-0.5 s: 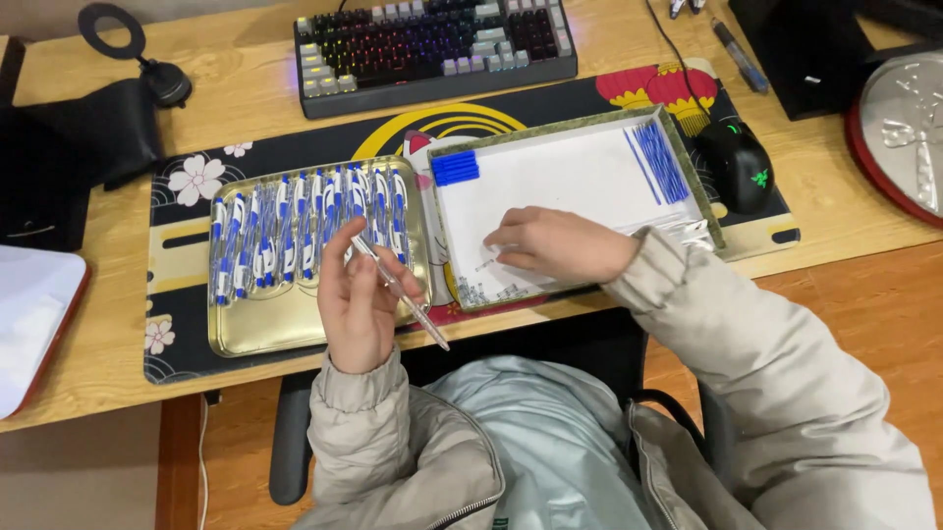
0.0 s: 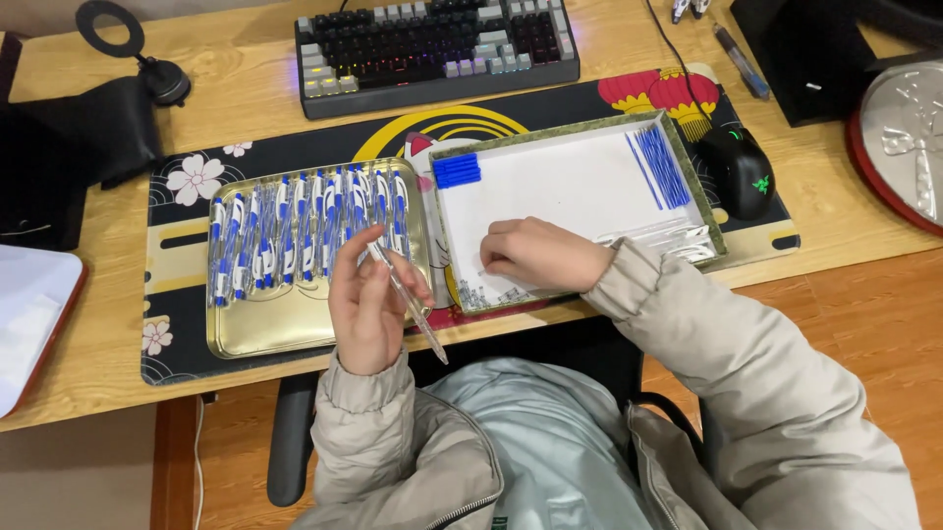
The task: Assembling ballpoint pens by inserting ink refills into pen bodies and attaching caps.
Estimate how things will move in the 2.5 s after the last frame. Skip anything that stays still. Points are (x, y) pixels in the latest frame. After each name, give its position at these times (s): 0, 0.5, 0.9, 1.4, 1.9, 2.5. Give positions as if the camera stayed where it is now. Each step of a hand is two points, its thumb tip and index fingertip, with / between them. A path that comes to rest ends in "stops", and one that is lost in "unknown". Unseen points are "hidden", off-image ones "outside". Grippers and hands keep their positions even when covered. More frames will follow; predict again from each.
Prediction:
clear pen barrel with white clip: (408, 302) (463, 286) (478, 290) stops
left hand: (380, 267)/(379, 227) (482, 290)/(485, 262) (495, 287)/(510, 265) stops
right hand: (487, 269)/(491, 268) (515, 265)/(514, 255) (524, 267)/(513, 260) (518, 259)/(516, 263) (538, 237)/(545, 236) (653, 188)/(665, 182)

